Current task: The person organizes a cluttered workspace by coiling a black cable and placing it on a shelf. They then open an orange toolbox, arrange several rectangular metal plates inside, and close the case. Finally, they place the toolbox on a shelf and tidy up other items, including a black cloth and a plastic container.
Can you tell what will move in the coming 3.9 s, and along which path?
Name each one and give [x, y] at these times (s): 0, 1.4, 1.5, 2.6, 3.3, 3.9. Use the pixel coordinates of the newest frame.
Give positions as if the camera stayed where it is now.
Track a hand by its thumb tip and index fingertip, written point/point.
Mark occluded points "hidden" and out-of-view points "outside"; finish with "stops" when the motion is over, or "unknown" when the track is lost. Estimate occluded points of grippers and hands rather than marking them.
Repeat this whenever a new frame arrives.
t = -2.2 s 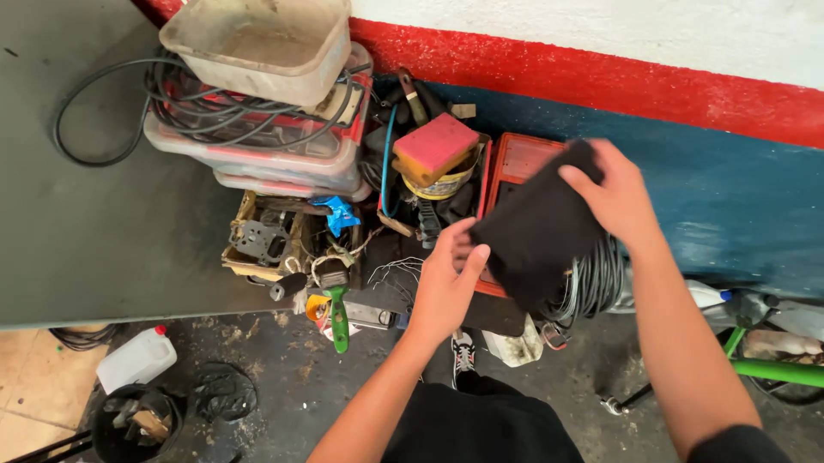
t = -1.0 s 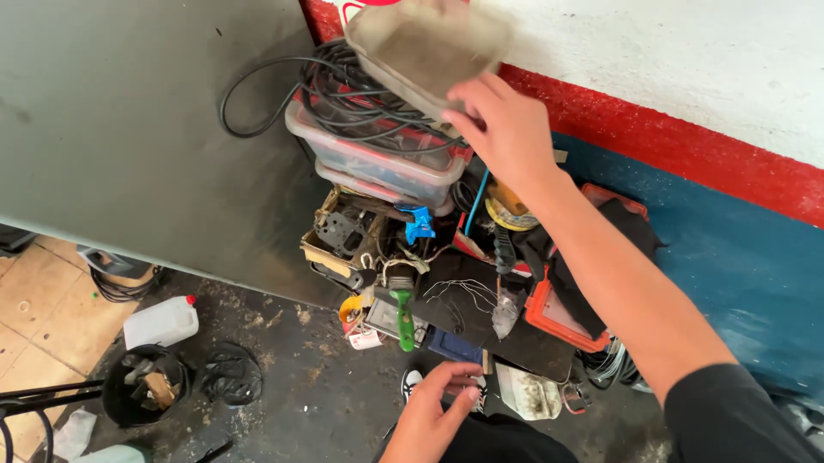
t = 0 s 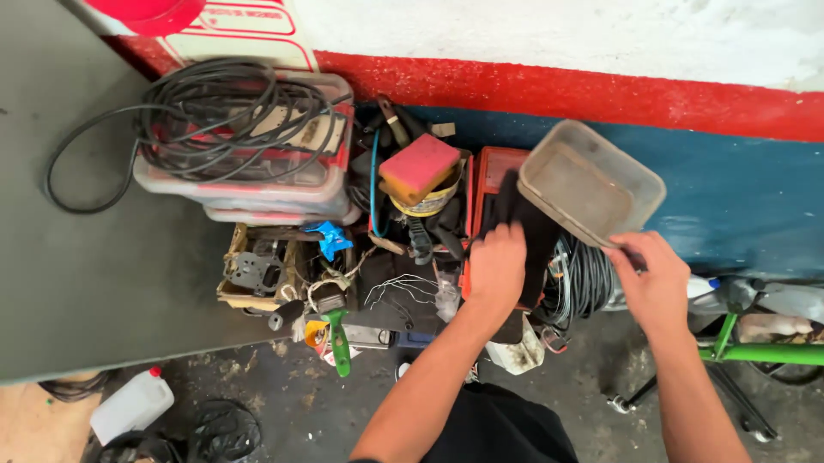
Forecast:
black cloth: [525, 238] [544, 316] [533, 306] [502, 280] stops
dirty clear plastic container: [590, 184] [519, 175] stops
black cable coil with flat plate: [225, 122] [225, 122] [225, 122] [243, 117] [233, 113] [184, 106]
left hand: [511, 252]/[516, 237] [501, 330]/[491, 334] [483, 299]/[477, 296] [227, 189]/[226, 110] [221, 168]/[209, 133] [177, 157]/[175, 128]
right hand: [607, 248]/[613, 243] [568, 290]/[566, 274] [569, 273]/[569, 262] [532, 314]/[537, 286] [536, 335]/[536, 310] [511, 320]/[510, 296]

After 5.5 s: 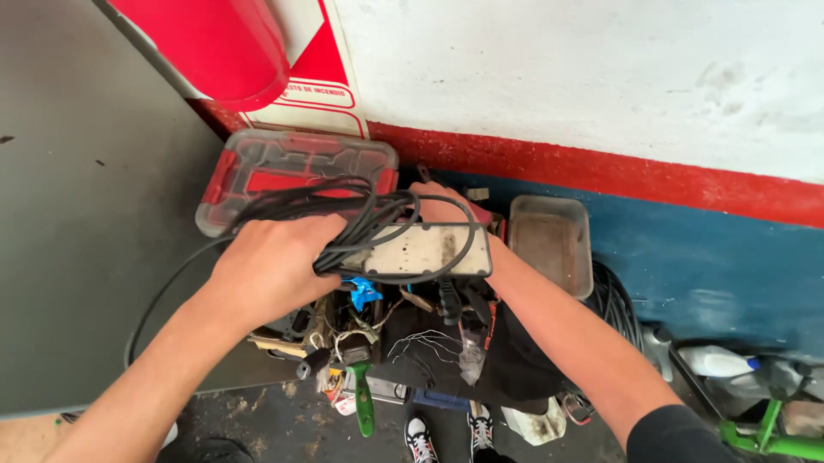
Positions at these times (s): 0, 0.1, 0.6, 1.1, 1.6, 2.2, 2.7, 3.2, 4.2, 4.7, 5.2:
black cable coil with flat plate: [354, 234] [358, 240] [349, 184] [367, 185] [372, 166] [367, 202] [366, 212] [366, 188] [101, 359] outside outside
left hand: [333, 282]/[341, 237] [335, 285]/[340, 244] [330, 238]/[322, 193] [348, 235]/[346, 200] [354, 223]/[352, 190] [349, 244]/[342, 206] [361, 255]/[352, 217] [347, 245]/[326, 206] outside/[139, 441] outside outside
right hand: [386, 228]/[402, 224] [393, 225]/[409, 217] [398, 198]/[395, 196] [404, 208]/[407, 200] [403, 201]/[405, 196] [417, 205]/[425, 203] [424, 200]/[425, 197] [418, 160]/[414, 159] outside/[406, 431] outside outside

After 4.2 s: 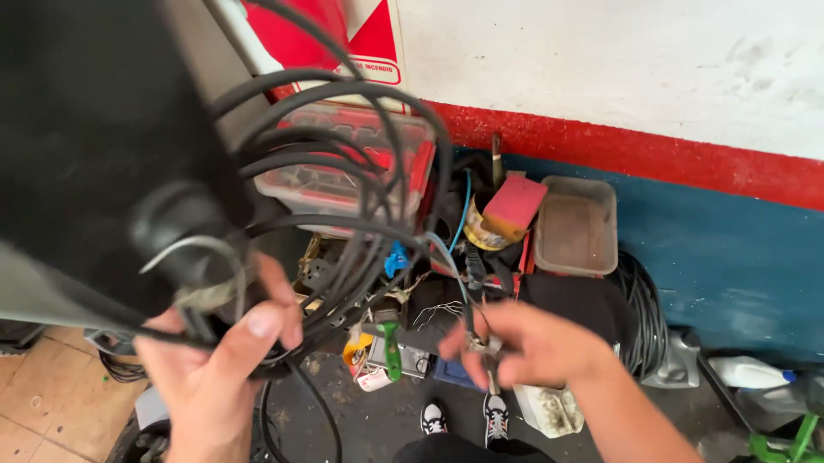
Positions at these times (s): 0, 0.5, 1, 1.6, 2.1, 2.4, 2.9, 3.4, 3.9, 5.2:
black cable coil with flat plate: [238, 225] [152, 376] outside outside outside [814, 419] [720, 310] [642, 292] [627, 295] [617, 293]
left hand: [267, 310]/[256, 298] outside outside outside outside outside [751, 319]/[727, 312] [663, 300]/[645, 290] [640, 304]/[617, 301] [624, 306]/[600, 305]
right hand: [499, 365]/[449, 349] outside/[429, 447] outside outside outside outside/[784, 437] [720, 344]/[730, 312] [675, 290]/[663, 275] [676, 301]/[660, 272] [657, 267]/[652, 256]

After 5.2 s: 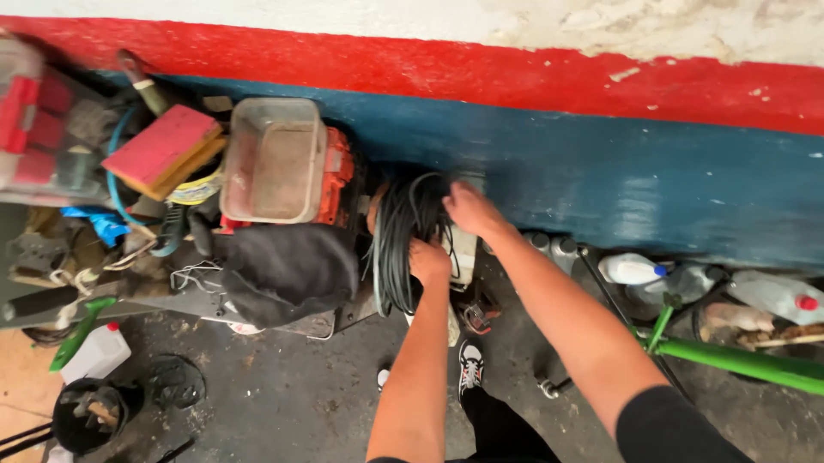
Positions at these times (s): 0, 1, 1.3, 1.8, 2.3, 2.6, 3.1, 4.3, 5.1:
black cable coil with flat plate: [422, 225] [387, 234] stops
crumpled blue wrapper: [99, 224] [99, 224] [99, 224] [99, 224] [99, 224] [99, 224] [99, 224] [99, 224] [50, 264]
small bent wire: hidden hidden hidden outside outside outside [0, 329] hidden hidden
left hand: [436, 237]/[413, 238] [326, 451]/[308, 431] [259, 448]/[259, 427] [4, 414]/[20, 392] outside outside outside outside [53, 309]/[61, 297]
right hand: [443, 195]/[449, 180] [371, 340]/[367, 311] [270, 426]/[264, 412] [144, 420]/[144, 407] outside outside outside outside/[5, 248] outside

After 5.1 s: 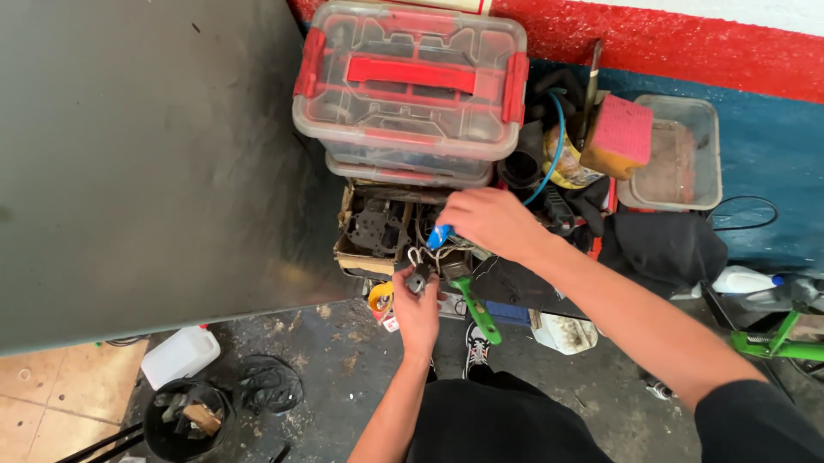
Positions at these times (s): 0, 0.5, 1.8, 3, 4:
pink and yellow sponge: [619, 135] [619, 135] [619, 135] [619, 135] [650, 110]
yellow tub with paintbrush: [569, 159] [569, 159] [569, 159] [569, 159] [588, 157]
crumpled blue wrapper: [439, 235] [432, 247] [480, 222] stops
bundle of thin white wires: hidden hidden [522, 279] [615, 287] hidden
left hand: [435, 280]/[419, 271] [434, 276]/[415, 269] [520, 296]/[507, 285] [622, 319]/[618, 275] [588, 170]/[605, 129]
right hand: [452, 219]/[447, 219] [436, 230]/[426, 232] [580, 249]/[565, 237] [609, 281]/[610, 253] [661, 141]/[687, 112]

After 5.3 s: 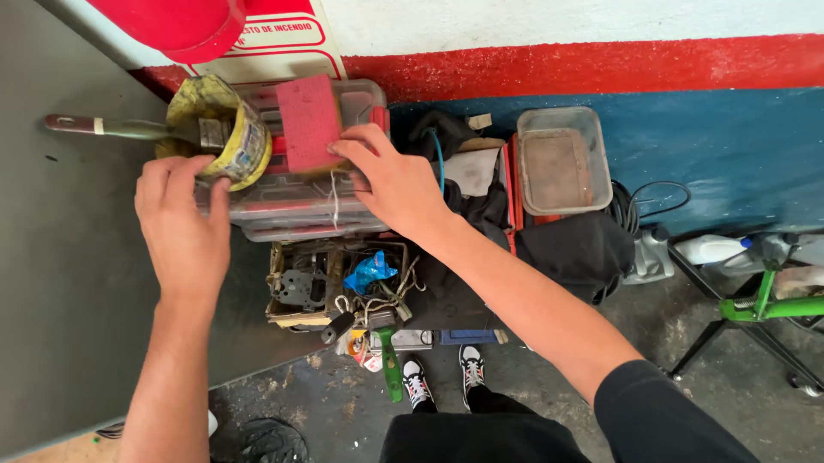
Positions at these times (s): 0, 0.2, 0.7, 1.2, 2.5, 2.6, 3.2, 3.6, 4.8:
bundle of thin white wires: [335, 199] [520, 192] [454, 130] [466, 126] [578, 191] [562, 200] [511, 276] [511, 292] [518, 299]
folded white rectangular sheet: [471, 171] [471, 171] [471, 171] [459, 156] [451, 243] [436, 253] [379, 354] [274, 295] [334, 259]
left hand: [222, 182]/[209, 159] [227, 190]/[204, 158] [465, 263]/[476, 239] [448, 249]/[442, 236] [448, 240]/[440, 202] [436, 245]/[434, 230] [373, 340]/[380, 335] [271, 298]/[272, 293] [338, 269]/[329, 272]
right hand: [365, 174]/[341, 144] [446, 175]/[442, 156] [478, 173]/[480, 144] [479, 168]/[488, 137] [499, 239]/[495, 231] [487, 249]/[482, 238] [439, 322]/[434, 323] [444, 326]/[436, 316] [462, 328]/[455, 313]

